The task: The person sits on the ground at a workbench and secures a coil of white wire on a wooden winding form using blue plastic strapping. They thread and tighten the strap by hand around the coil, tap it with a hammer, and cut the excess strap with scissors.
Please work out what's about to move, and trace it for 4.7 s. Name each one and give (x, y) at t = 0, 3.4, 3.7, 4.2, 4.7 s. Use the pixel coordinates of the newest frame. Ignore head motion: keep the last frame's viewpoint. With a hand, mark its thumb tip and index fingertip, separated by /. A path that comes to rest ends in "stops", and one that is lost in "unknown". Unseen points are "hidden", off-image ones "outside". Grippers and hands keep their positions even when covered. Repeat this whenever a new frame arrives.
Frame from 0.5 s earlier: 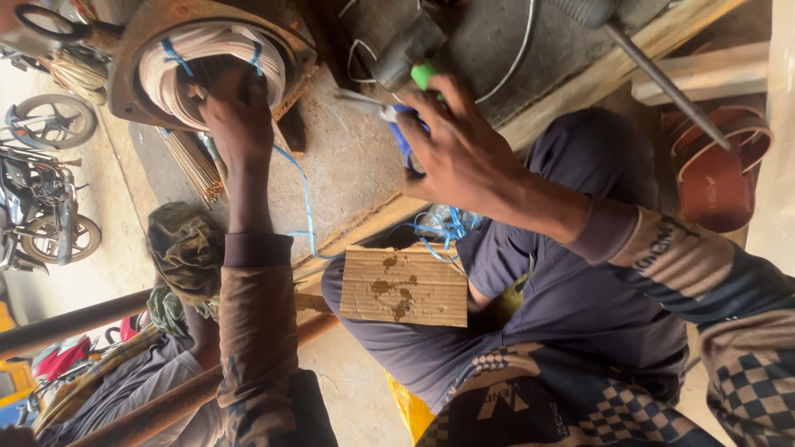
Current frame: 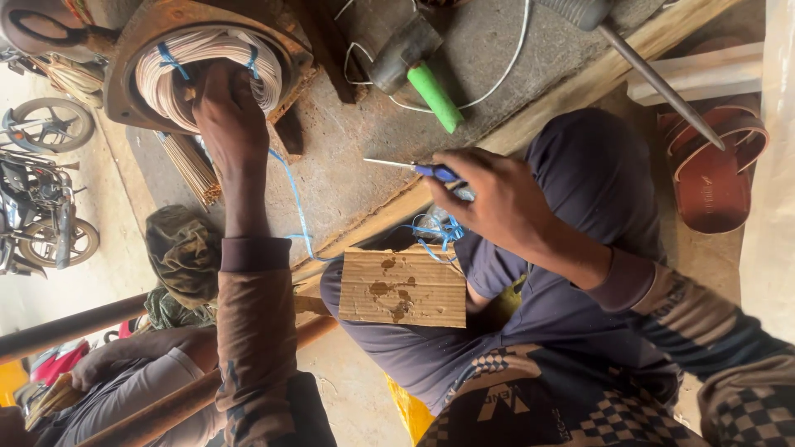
blue-handled scissors: (425, 169) hidden hidden (402, 130) (389, 89)
left hand: (236, 74)/(241, 80) (234, 90)/(225, 97) (238, 93)/(237, 95) (238, 93)/(238, 99) (242, 88)/(240, 98)
right hand: (430, 186)/(439, 161) (254, 38)/(270, 42) (272, 54)/(293, 50) (396, 122)/(413, 78) (378, 75)/(393, 50)

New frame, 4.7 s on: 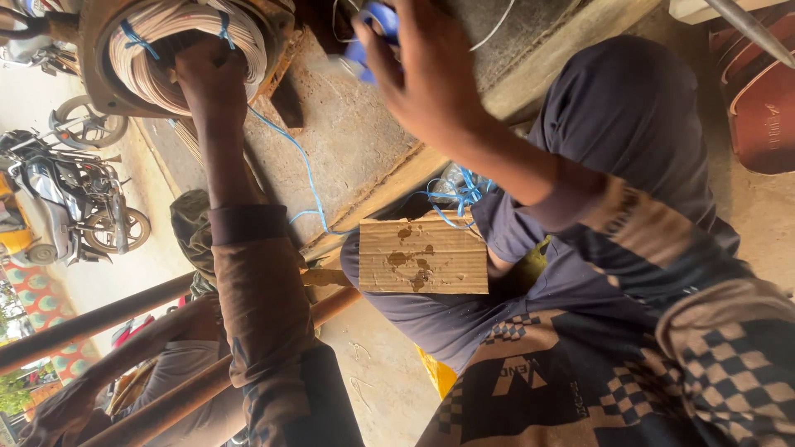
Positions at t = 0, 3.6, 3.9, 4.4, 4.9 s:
blue-handled scissors: (370, 40) hidden outside stops
blue plastic strap: (306, 159) hidden (280, 78) (292, 75) (305, 86)
left hand: (234, 61)/(233, 73) outside (257, 8)/(262, 8) outside (294, 28)/(318, 18)
right hand: (360, 26)/outside (315, 8)/(333, 15) (331, 54)/(339, 53) (351, 68)/(356, 77) (368, 84)/(375, 94)

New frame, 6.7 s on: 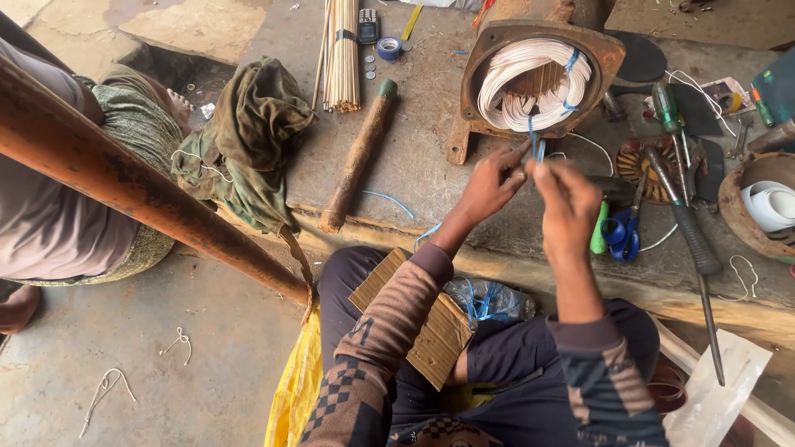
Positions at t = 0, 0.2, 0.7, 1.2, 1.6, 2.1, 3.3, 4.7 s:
blue plastic strap: (537, 147) (531, 138) (518, 147) (528, 137) (549, 141) (555, 141) (544, 158) (545, 169)
left hand: (526, 171)/(528, 142) (525, 157)/(526, 143) (514, 160)/(518, 168) (512, 135)/(501, 128) (500, 112)/(505, 111) (505, 134)/(496, 119) (491, 118)/(486, 118) (470, 107)/(475, 104)
right hand: (537, 172)/(532, 167) (529, 151)/(523, 145) (520, 153)/(512, 152) (524, 144)/(516, 141) (516, 157)/(509, 155) (512, 158)/(500, 168) (493, 163)/(480, 177) (472, 170)/(459, 172)

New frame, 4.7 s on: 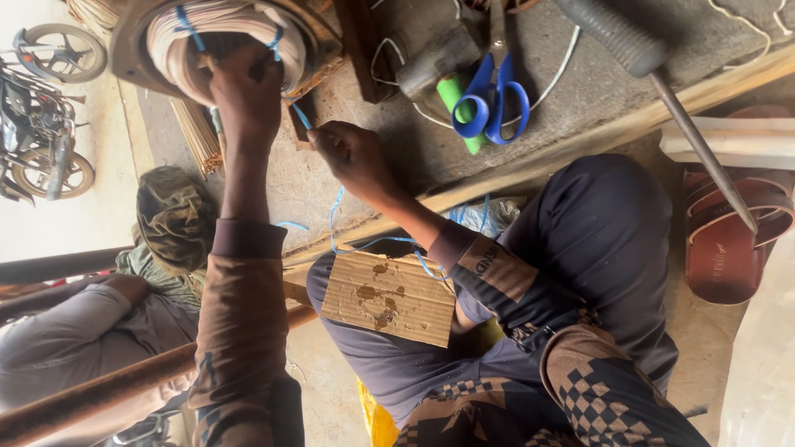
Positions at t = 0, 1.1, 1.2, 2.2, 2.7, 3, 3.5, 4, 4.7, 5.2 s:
blue plastic strap: (306, 122) (295, 132) (296, 134) (301, 128) (301, 150) (287, 194) stops
left hand: (269, 63)/(274, 52) (263, 46)/(271, 39) (264, 50)/(273, 45) (281, 69)/(280, 60) (317, 98)/(308, 77) (329, 108)/(291, 58) (317, 93)/(295, 64) (316, 92)/(293, 75) (337, 91)/(273, 46) (321, 99)/(302, 50)
right hand: (311, 136)/(312, 141) (315, 140)/(319, 151) (315, 144)/(319, 156) (312, 139)/(316, 149) (318, 130)/(318, 127) (317, 131)/(329, 85) (324, 156)/(340, 156) (344, 178)/(359, 174) (344, 173)/(350, 165) (347, 99)/(334, 81)

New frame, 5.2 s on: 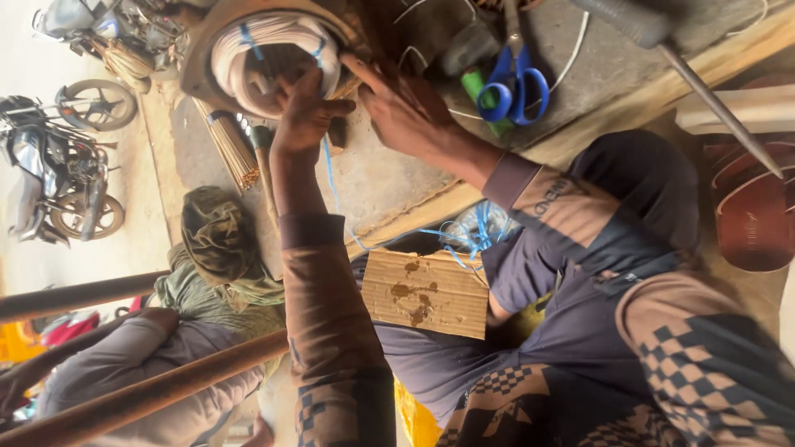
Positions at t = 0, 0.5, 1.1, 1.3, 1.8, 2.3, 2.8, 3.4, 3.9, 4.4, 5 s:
blue plastic strap: (330, 174) (327, 141) (323, 103) (315, 102) (293, 117) (303, 110) (286, 130) (322, 126) (324, 137) (313, 117) (314, 125)
left hand: (351, 110)/(331, 69) (360, 79)/(343, 30) (366, 67)/(350, 28) (370, 82)/(347, 36) (351, 66)/(318, 29) (358, 71)/(320, 35) (361, 109)/(312, 90) (323, 58)/(316, 55) (348, 77)/(362, 82) (329, 67)/(345, 68) (348, 64)/(341, 66)
right hand: (377, 105)/(365, 90) (396, 65)/(351, 37) (361, 70)/(370, 67) (348, 56)/(352, 65) (345, 63)/(353, 47) (356, 67)/(351, 50) (377, 83)/(372, 78) (405, 103)/(402, 103) (413, 113)/(416, 110) (379, 80)/(380, 77) (400, 76)/(401, 76)

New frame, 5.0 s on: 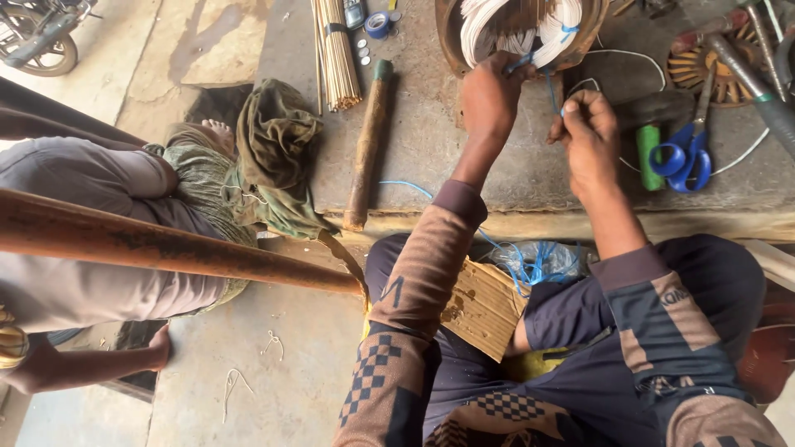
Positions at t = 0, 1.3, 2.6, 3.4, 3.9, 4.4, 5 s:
green-handled mallet: (648, 129) (648, 129) (648, 129) (670, 118) (622, 94) (553, 131) (556, 104)
blue plastic strap: (550, 92) (545, 83) (542, 84) (546, 75) (548, 77) (548, 75) (545, 58)
left hand: (532, 65)/(520, 63) (537, 64)/(526, 49) (517, 80)/(535, 113) (540, 85)/(551, 116) (544, 93)/(553, 124) (568, 106)/(571, 96) (549, 84)/(574, 72)
right hand: (568, 102)/(568, 103) (542, 95)/(534, 120) (545, 150)/(545, 172) (666, 138)/(690, 127) (638, 124)/(652, 97) (576, 128)/(580, 103) (577, 126)/(589, 98)

